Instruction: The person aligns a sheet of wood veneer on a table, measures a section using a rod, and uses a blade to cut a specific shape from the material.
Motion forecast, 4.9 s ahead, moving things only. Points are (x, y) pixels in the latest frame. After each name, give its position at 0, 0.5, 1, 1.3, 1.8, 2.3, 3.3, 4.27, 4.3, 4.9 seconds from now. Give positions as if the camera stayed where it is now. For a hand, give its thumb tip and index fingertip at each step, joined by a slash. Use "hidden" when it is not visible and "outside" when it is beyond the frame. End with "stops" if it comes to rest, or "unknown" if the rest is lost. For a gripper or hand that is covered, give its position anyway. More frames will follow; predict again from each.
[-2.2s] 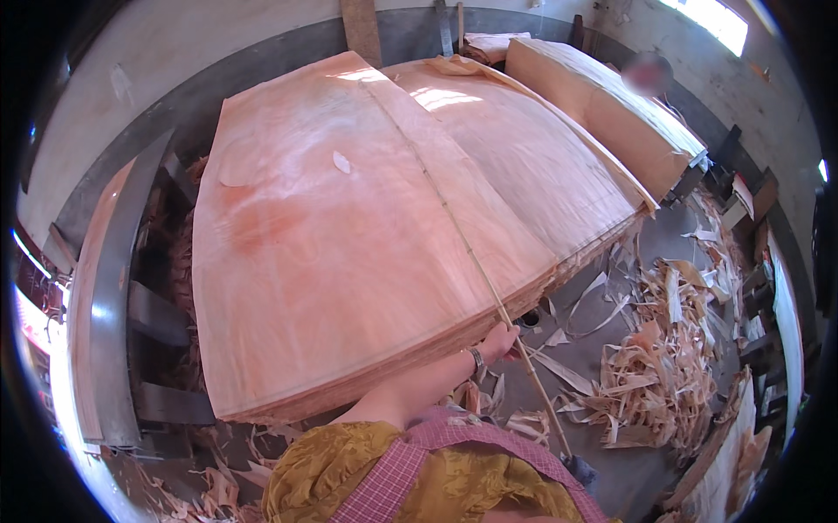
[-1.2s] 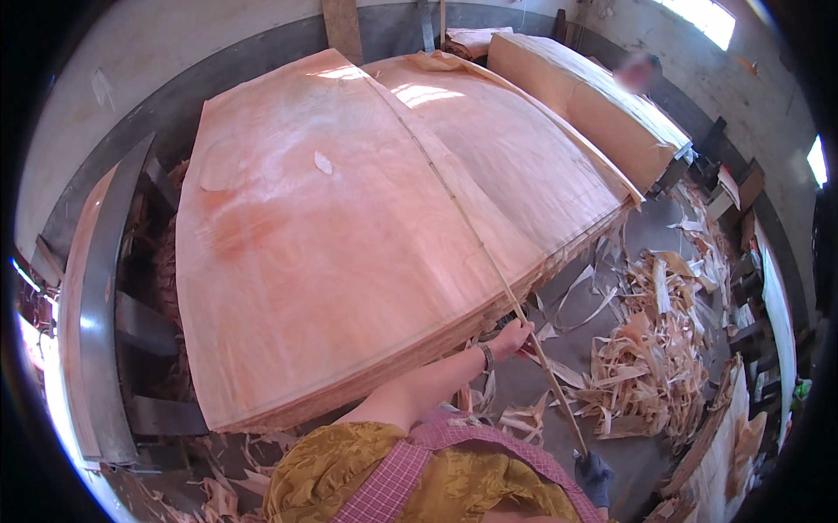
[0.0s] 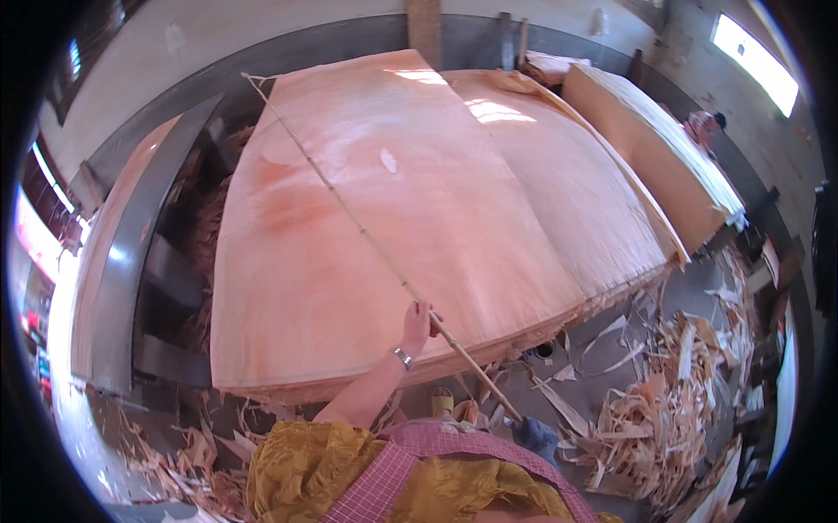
long thin bamboo rod: (372, 245) (295, 260) (191, 268) (155, 261) (90, 274) (58, 325) (64, 327) hidden hidden (71, 379)
small dark utility knife: hidden (401, 358) (248, 333) (189, 322) (111, 323) (71, 369) (87, 351) (57, 338) (56, 340) (70, 364)
large veneer sheet with a hole: (105, 235) (105, 235) (105, 235) (105, 235) (105, 235) (105, 235) (105, 235) (61, 314) (60, 314) (64, 322)
left hand: (425, 301)/(431, 308) (301, 399)/(309, 402) (241, 498)/(247, 497) (183, 487)/(188, 486) (155, 496)/(157, 496) (90, 438)/(93, 438) (71, 371)/(74, 378) (73, 375)/(74, 378) (73, 375)/(74, 379) (63, 372)/(67, 376)
right hand: (513, 429)/(522, 426) (394, 365)/(395, 382) (241, 338)/(248, 351) (182, 326)/(187, 336) (109, 324)/(112, 333) (69, 370)/(71, 376) (86, 355)/(89, 353) (57, 343)/(59, 338) (56, 344)/(58, 339) (68, 367)/(72, 369)

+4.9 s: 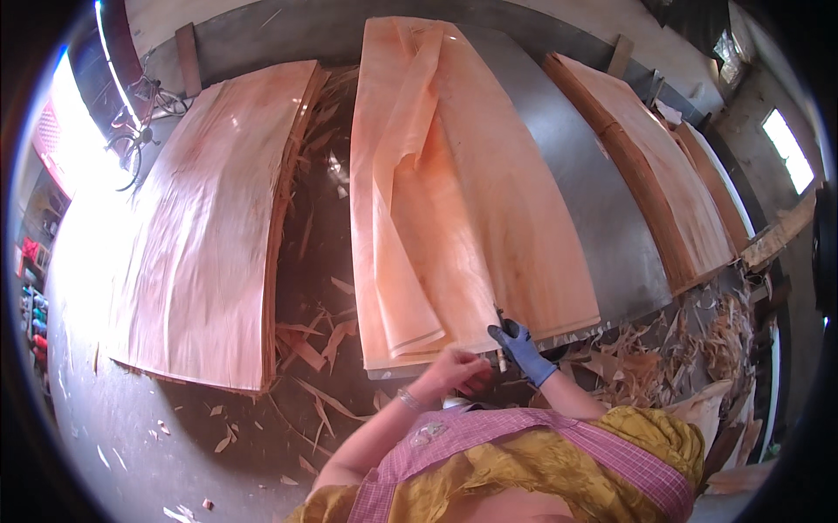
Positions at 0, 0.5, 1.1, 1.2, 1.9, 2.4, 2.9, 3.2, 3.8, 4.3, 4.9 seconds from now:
long thin bamboo rod: (501, 358) (488, 378) hidden hidden hidden hidden hidden hidden hidden hidden (642, 284)
small dark utility knife: (500, 318) (487, 334) (428, 343) (407, 341) (392, 364) (410, 366) (558, 363) (619, 315) (675, 258) (648, 255) hidden
large veneer sheet with a hole: (432, 216) (418, 208) (384, 201) (372, 198) (371, 203) (370, 207) (432, 205) (479, 210) (504, 187) (498, 172) (516, 172)
left hand: (478, 352)/(478, 359) (408, 262)/(391, 266) (301, 230)/(307, 237) (287, 237)/(293, 241) (304, 283)/(311, 288) (315, 289)/(322, 295) (386, 270)/(395, 276) (513, 290)/(510, 295) (500, 320)/(506, 319) (509, 294)/(511, 297) (516, 289)/(514, 293)
right hand: (488, 330)/(492, 331) (486, 339)/(482, 354) (412, 351)/(411, 353) (393, 349)/(392, 355) (376, 369)/(377, 379) (394, 375)/(396, 389) (544, 373)/(545, 389) (649, 361)/(648, 376) (668, 267)/(667, 276) (643, 259)/(640, 266) (642, 295)/(645, 293)

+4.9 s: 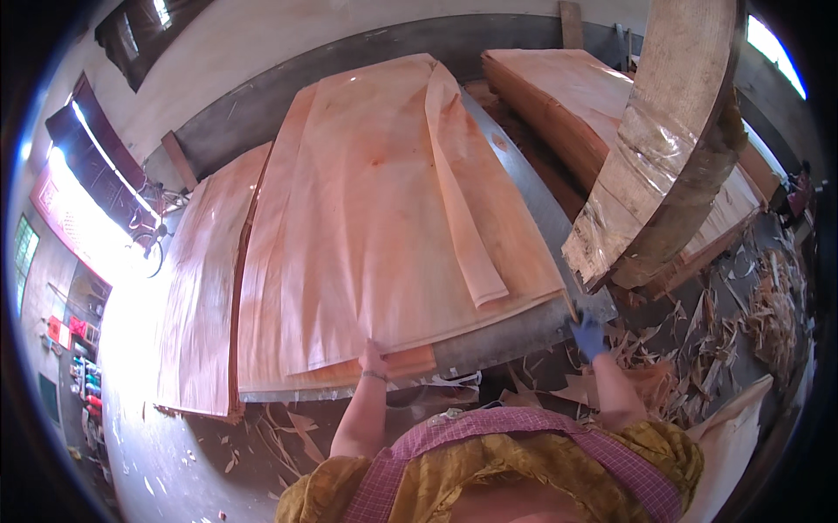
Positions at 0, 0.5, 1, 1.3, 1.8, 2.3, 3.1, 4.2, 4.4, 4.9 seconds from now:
long thin bamboo rod: (570, 305) (529, 336) (520, 331) (518, 337) (503, 337) (515, 217) (465, 211) (402, 215) (394, 221) (384, 239)
small dark utility knife: hidden hidden hidden hidden hidden hidden (524, 314) (453, 340) (436, 350) (421, 367)
large veneer sheet with a hole: (399, 209) (401, 213) (405, 219) (404, 221) (364, 264) (494, 198) (442, 218) (417, 232) (415, 239) (422, 242)
left hand: (364, 336)/(369, 339) (356, 339)/(358, 340) (367, 338)/(379, 345) (467, 301)/(448, 293) (571, 225)/(567, 223) (591, 275)/(591, 256) (342, 338)/(352, 339) (282, 341)/(288, 343) (277, 346)/(279, 351) (276, 355)/(280, 361)
right hand: (569, 321)/(580, 316) (529, 361)/(539, 357) (520, 360)/(530, 358) (516, 367)/(522, 367) (504, 369)/(507, 372) (527, 362)/(529, 364) (513, 321)/(530, 310) (461, 351)/(469, 339) (444, 362)/(454, 352) (428, 377)/(436, 363)

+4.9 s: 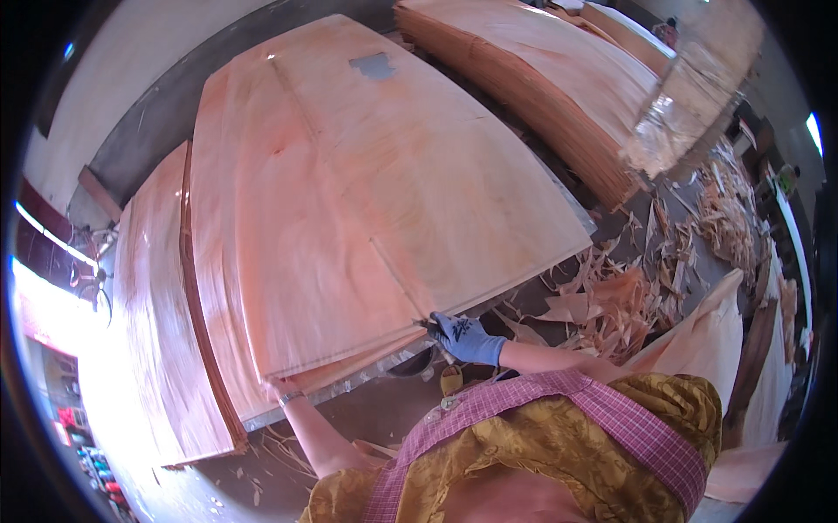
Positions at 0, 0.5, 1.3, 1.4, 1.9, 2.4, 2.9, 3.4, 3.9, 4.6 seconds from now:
long thin bamboo rod: (347, 199) (386, 271) stops
small dark utility knife: (427, 326) (550, 273) (588, 157) (578, 201) (571, 292) (539, 305) (489, 327) hidden hidden hidden
large veneer sheet with a hole: (380, 196) (402, 179) stops
white paper tape strip: hidden hidden hidden hidden (437, 330) (459, 341) (483, 344) (466, 377) (425, 385) (379, 392)
left hand: (262, 369)/(267, 375) (522, 225)/(499, 201) (529, 240)/(516, 247) (499, 293)/(494, 305) (451, 324)/(440, 339) (445, 333)/(451, 334) (474, 344)/(475, 343) (459, 373)/(460, 376) (411, 359)/(404, 365) (357, 426)/(351, 430)
right hand: (439, 333)/(440, 317) (548, 281)/(547, 279) (592, 182)/(580, 179) (584, 217)/(572, 218) (582, 295)/(577, 297) (546, 311)/(540, 315) (492, 340)/(484, 343) (473, 378)/(467, 379) (487, 339)/(480, 325) (423, 348)/(424, 340)

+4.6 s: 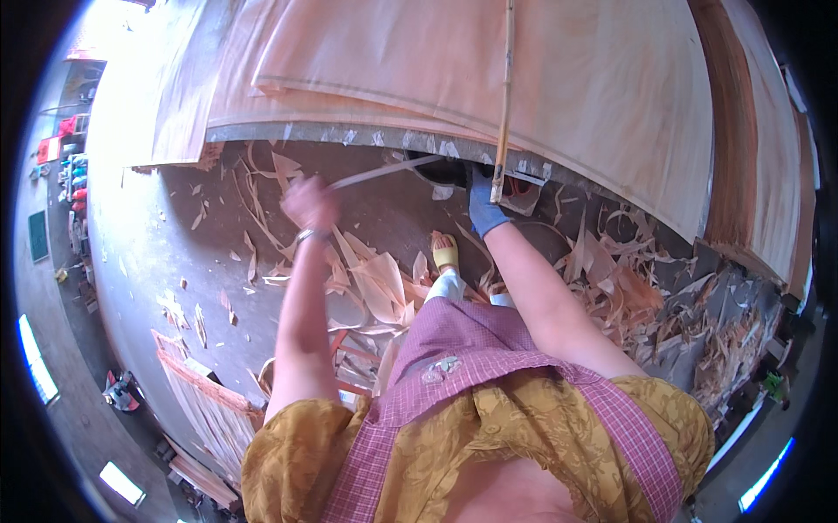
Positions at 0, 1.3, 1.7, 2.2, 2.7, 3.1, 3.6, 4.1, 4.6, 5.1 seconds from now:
small dark utility knife: hidden (734, 219) (746, 123) (694, 54) (692, 53) (702, 40) (670, 15) (690, 36) (704, 1) (654, 53)
white paper tape strip: (380, 173) (750, 211) (745, 117) (674, 37) (678, 27) (669, 14) stops
white paper tape strip: hidden hidden hidden hidden hidden (698, 41) (700, 63) (705, 36) (708, 8) outside
left hand: (327, 192)/(318, 193) (741, 196)/(739, 189) (730, 96)/(725, 90) (651, 8)/(643, 2) (693, 59)/(686, 41) (701, 66)/(694, 45) (674, 39)/(669, 20) (685, 49)/(679, 32) outside outside
right hand: (465, 164)/(471, 157) (733, 232)/(731, 223) (748, 134)/(741, 134) (697, 63)/(694, 65) (697, 61)/(695, 66) (708, 49)/(701, 47) (675, 25)/(672, 32) (695, 41)/(692, 40) (713, 9)/(705, 8) (657, 52)/(655, 56)

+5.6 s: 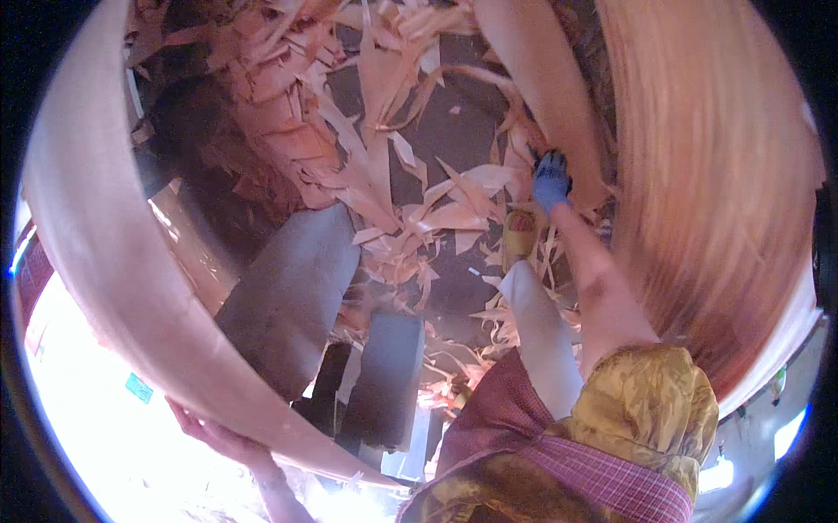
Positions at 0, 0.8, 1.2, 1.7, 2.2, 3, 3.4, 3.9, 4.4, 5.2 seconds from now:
small dark utility knife: (529, 209) hidden hidden hidden hidden (62, 356) (50, 333) (57, 344) (229, 472) (302, 468)
white paper tape strip: (355, 501) (359, 494) outside hidden outside (523, 470) (533, 454) outside (429, 494) (414, 486)
veneer offcut with a ragged end: (543, 85) (281, 388) hidden hidden hidden (262, 439) (261, 414) (277, 407) (277, 447) (277, 447)
left hand: (192, 424)/(172, 394) (398, 442)/(262, 417) outside/(163, 494) unknown

